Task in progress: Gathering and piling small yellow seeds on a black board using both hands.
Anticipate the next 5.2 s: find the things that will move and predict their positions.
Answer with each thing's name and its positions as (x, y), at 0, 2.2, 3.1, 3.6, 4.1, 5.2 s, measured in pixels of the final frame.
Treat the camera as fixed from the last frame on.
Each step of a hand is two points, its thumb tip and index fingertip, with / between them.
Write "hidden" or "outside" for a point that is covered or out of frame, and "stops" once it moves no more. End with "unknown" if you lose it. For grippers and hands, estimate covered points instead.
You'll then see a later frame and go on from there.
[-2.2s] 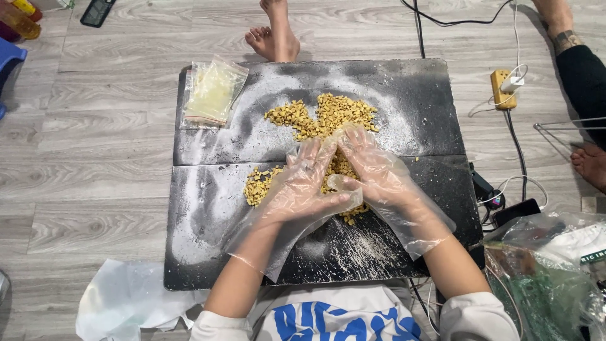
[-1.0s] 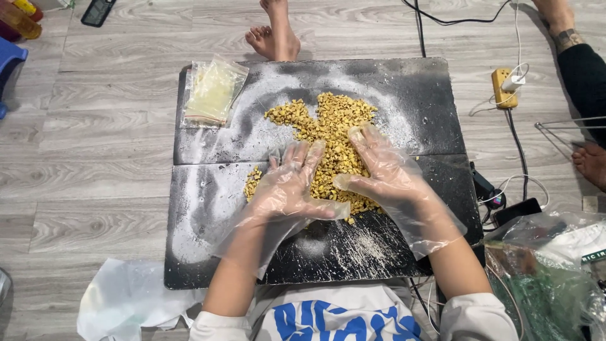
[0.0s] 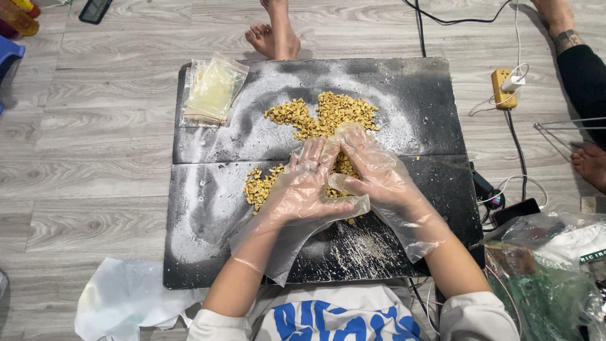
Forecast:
left hand: (352, 212)/(341, 148) (355, 178)/(337, 135) (353, 192)/(338, 146) (360, 189)/(345, 137) (325, 148)/(290, 118) (352, 162)/(335, 134)
right hand: (341, 182)/(339, 135) (399, 125)/(354, 115) (335, 162)/(336, 122) (376, 146)/(343, 119) (375, 143)/(368, 109) (365, 152)/(346, 121)

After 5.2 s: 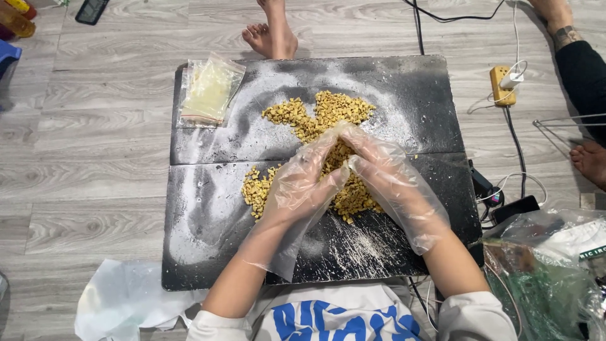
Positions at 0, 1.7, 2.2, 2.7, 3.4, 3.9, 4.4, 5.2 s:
left hand: (347, 162)/(331, 134) (283, 108)/(283, 102) (290, 141)/(322, 118) (279, 213)/(263, 152) (337, 213)/(317, 148) (336, 129)/(314, 106) (292, 227)/(285, 155) (347, 159)/(305, 127)
right hand: (360, 152)/(342, 121) (355, 82)/(326, 78) (368, 115)/(343, 102) (383, 205)/(390, 140) (334, 212)/(329, 154) (383, 132)/(359, 104) (391, 194)/(392, 139) (370, 151)/(374, 126)

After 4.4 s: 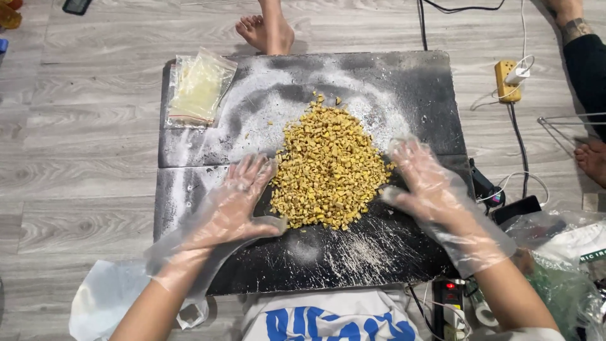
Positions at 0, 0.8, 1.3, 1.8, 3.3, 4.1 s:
pile of small yellow seeds: (329, 168) (332, 163) (339, 174) (327, 169) (324, 160) (324, 158)
left hand: (286, 237)/(277, 163) (342, 171)/(298, 133) (321, 144)/(321, 129) (296, 246)/(292, 165) (299, 218)/(287, 131) (333, 221)/(321, 146)
right hand: (389, 204)/(391, 144) (368, 158)/(372, 129) (359, 131)/(340, 94) (355, 228)/(378, 139) (353, 194)/(362, 116) (322, 212)/(328, 153)

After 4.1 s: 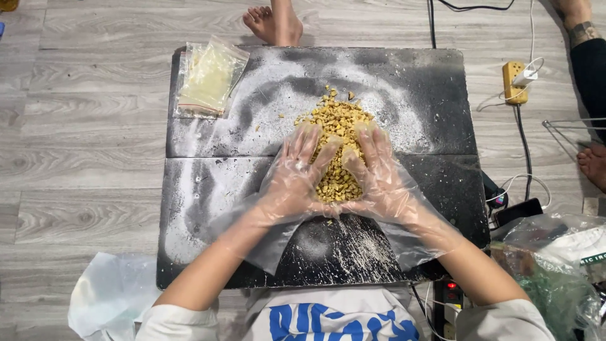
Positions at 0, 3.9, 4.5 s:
left hand: (343, 217)/(336, 142) (303, 236)/(294, 147) (325, 215)/(316, 134)
right hand: (332, 209)/(343, 150) (374, 225)/(391, 154) (352, 220)/(364, 139)

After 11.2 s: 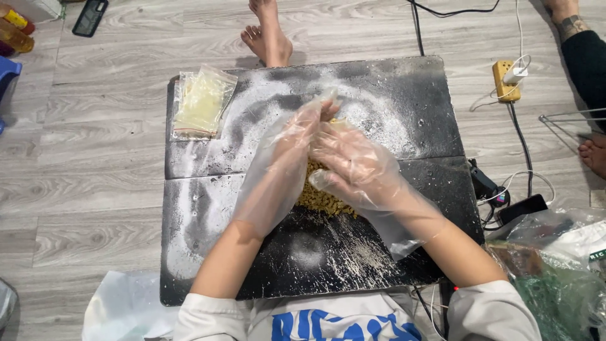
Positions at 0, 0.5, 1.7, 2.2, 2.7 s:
left hand: (317, 124)/(331, 94) (264, 103)/(314, 83) (230, 117)/(297, 90) (291, 171)/(283, 153) (371, 207)/(377, 156)
right hand: (321, 173)/(307, 146) (340, 159)/(329, 140) (385, 147)/(373, 127) (420, 101)/(392, 93) (370, 136)/(371, 125)

